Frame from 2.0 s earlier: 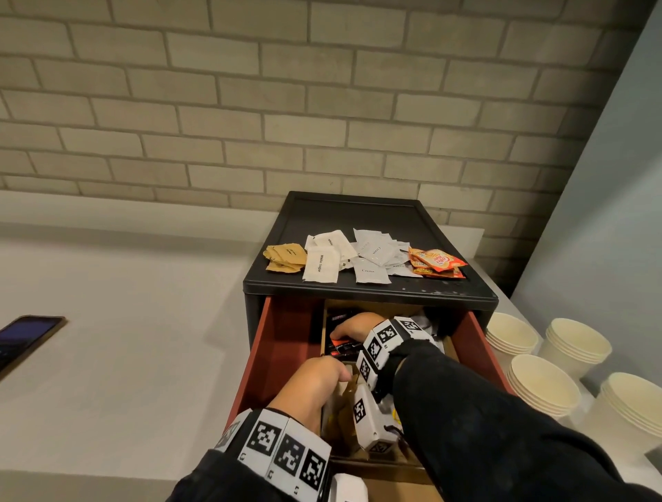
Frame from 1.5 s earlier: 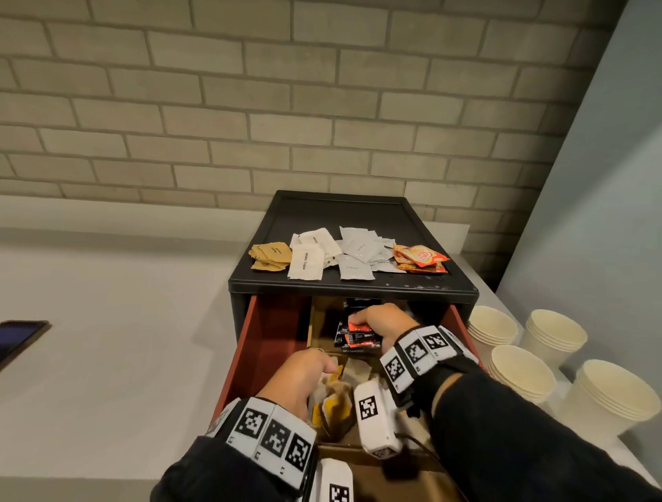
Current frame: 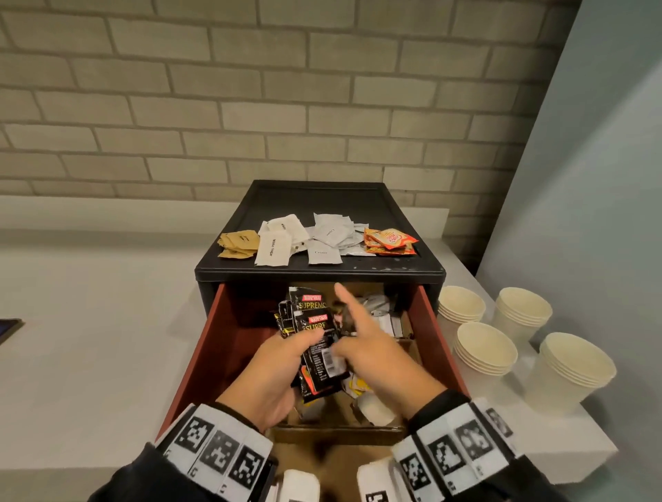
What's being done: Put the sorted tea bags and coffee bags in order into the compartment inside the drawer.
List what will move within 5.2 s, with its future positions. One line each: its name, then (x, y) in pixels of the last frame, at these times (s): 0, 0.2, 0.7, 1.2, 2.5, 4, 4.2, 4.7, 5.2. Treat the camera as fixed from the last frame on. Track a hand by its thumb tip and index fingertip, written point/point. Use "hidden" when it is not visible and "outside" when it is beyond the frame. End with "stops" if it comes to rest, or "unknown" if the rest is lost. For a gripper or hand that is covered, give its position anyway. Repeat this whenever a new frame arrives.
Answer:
bunch of black Kopiko coffee sachets: (312, 344) (313, 347) (315, 349) (326, 360) (327, 347) (336, 337) (314, 336) (325, 357) (338, 349)
left hand: (323, 332)/(333, 327) (319, 321)/(337, 324) (323, 336)/(337, 331) (337, 375)/(349, 343) (324, 350)/(328, 333) (328, 356)/(320, 340) (289, 314)/(284, 303) (333, 359)/(337, 337) (320, 320)/(338, 326)
right hand: (325, 341)/(323, 281) (291, 358)/(305, 300) (336, 361)/(324, 322) (306, 345)/(335, 288) (326, 354)/(331, 310) (349, 324)/(358, 295) (329, 382)/(322, 346) (311, 400)/(298, 361) (333, 323)/(336, 310)

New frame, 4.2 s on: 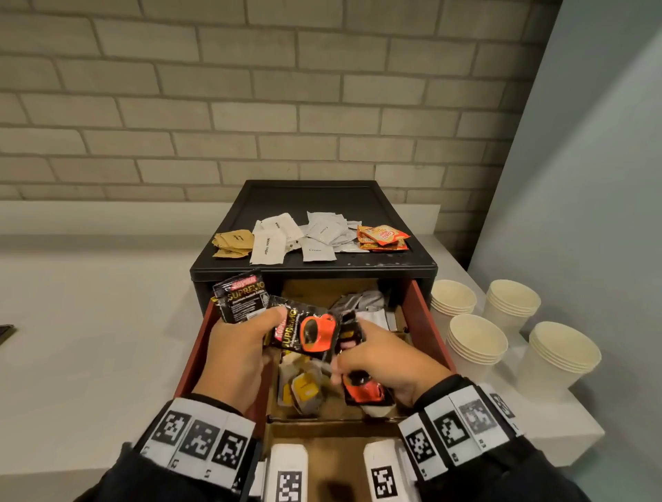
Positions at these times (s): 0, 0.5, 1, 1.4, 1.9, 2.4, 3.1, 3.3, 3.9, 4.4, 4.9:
bunch of black Kopiko coffee sachets: (310, 331) (321, 351) (334, 344) (331, 342) (338, 341) (326, 350) (320, 372) (321, 371) (301, 393) (306, 485) (302, 485)
left hand: (285, 310)/(280, 300) (329, 354)/(333, 332) (316, 316)/(334, 322) (309, 326)/(316, 315) (312, 341)/(320, 326) (283, 297)/(356, 340) (343, 371)/(344, 365) (349, 372)/(347, 365) (306, 383)/(323, 374) (280, 455)/(295, 417) (272, 434)/(282, 404)
right hand: (326, 376)/(318, 341) (309, 393)/(295, 356) (329, 319)/(331, 305) (324, 332)/(319, 306) (334, 335)/(336, 297) (331, 326)/(325, 323) (322, 323)/(312, 337) (326, 316)/(313, 343) (303, 406)/(293, 333) (301, 461)/(295, 414) unknown

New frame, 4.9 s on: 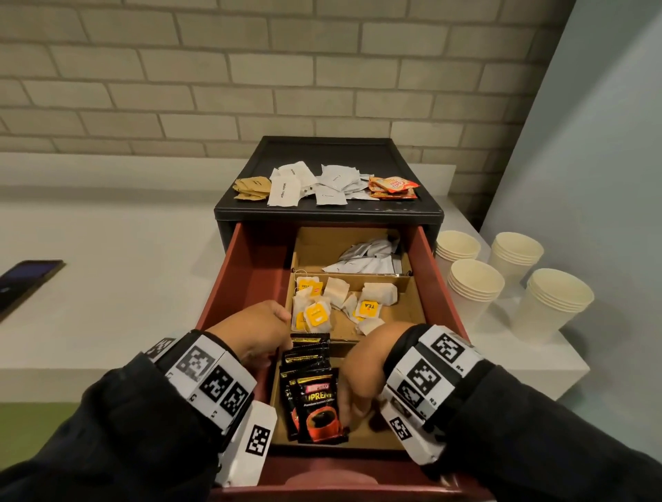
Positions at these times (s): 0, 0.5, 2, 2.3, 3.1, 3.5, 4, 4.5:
bunch of black Kopiko coffee sachets: (311, 391) (301, 388) (303, 389) (303, 390) (303, 352) stops
large bunch of white sachets: (367, 256) (367, 256) (367, 256) (367, 256) (336, 262) (344, 262) (353, 261) (336, 248)
left hand: (286, 347)/(295, 323) (282, 347)/(293, 347) unknown

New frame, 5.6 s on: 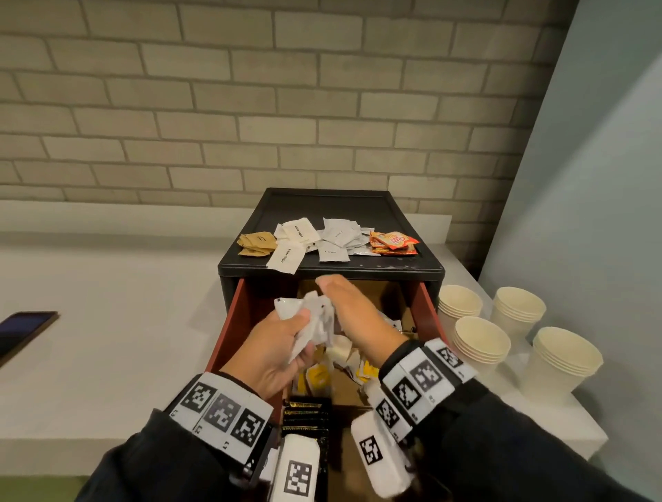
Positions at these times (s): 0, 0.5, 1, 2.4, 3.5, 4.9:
large bunch of white sachets: (307, 320) (243, 293) (258, 299) (325, 314) (334, 314) (323, 312)
left hand: (306, 308)/(314, 302) (243, 287)/(247, 276) (256, 291)/(257, 279) (287, 307)/(272, 291) (339, 334)/(335, 323) (302, 309)/(308, 294)
right hand: (321, 281)/(305, 287) (283, 276)/(279, 253) (300, 266)/(292, 256) (336, 313)/(337, 287) (329, 311)/(347, 288) (335, 311)/(338, 295)

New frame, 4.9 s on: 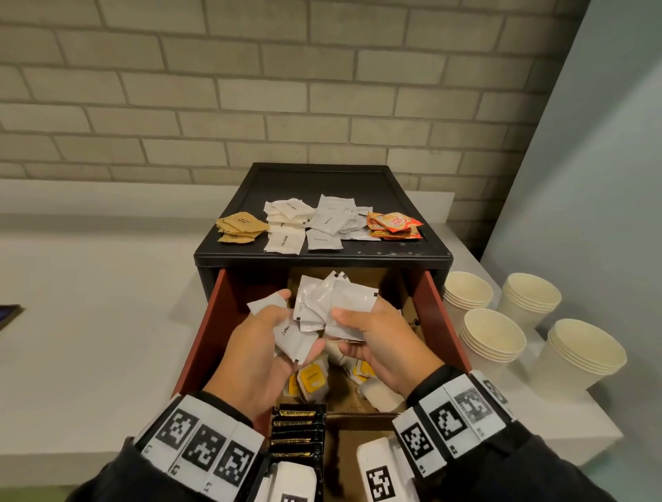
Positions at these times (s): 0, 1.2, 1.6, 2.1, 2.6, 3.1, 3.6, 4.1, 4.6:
large bunch of white sachets: (316, 311) (316, 310) (317, 297) (326, 310) (312, 318) (303, 319) (307, 318) (315, 316) (315, 317)
left hand: (292, 305)/(299, 288) (296, 309)/(294, 296) (284, 309)/(280, 295) (348, 359)/(318, 307) (315, 324)/(313, 311) (309, 321)/(304, 303) (312, 325)/(305, 307) (320, 327)/(311, 306) (316, 323)/(310, 305)
right hand: (330, 307)/(333, 289) (335, 312)/(337, 293) (356, 291)/(364, 275) (333, 312)/(330, 293) (318, 327)/(310, 313) (321, 329)/(317, 306) (325, 315)/(324, 313) (332, 303)/(323, 293) (334, 308)/(333, 293)

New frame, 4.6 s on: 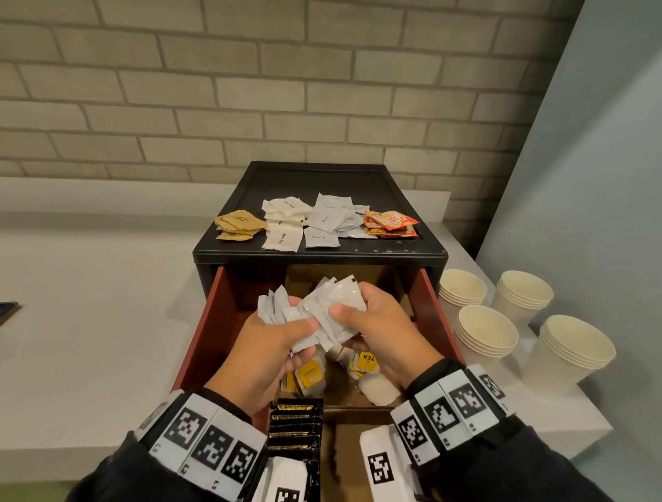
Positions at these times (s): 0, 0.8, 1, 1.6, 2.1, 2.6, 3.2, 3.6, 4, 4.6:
large bunch of white sachets: (312, 313) (315, 320) (325, 329) (319, 346) (323, 378) (255, 316) (248, 304) (252, 304) (247, 305) (282, 322)
small bunch of white sachets: (328, 290) (328, 290) (328, 290) (328, 290) (328, 290) (328, 290) (314, 307) (311, 306) (306, 294) (337, 296)
left hand: (314, 319)/(308, 301) (321, 346)/(314, 302) (336, 364)/(328, 319) (352, 375)/(369, 355) (363, 433)/(384, 371) (290, 304)/(285, 298) (280, 292)/(267, 284) (282, 294)/(272, 286) (277, 296)/(267, 289) (317, 323)/(324, 305)
right hand: (331, 304)/(330, 290) (329, 330)/(321, 316) (324, 348)/(326, 330) (330, 362)/(308, 339) (319, 405)/(280, 321) (355, 297)/(349, 290) (328, 312)/(329, 309) (327, 314)/(316, 305) (323, 300)/(312, 305) (331, 296)/(324, 280)

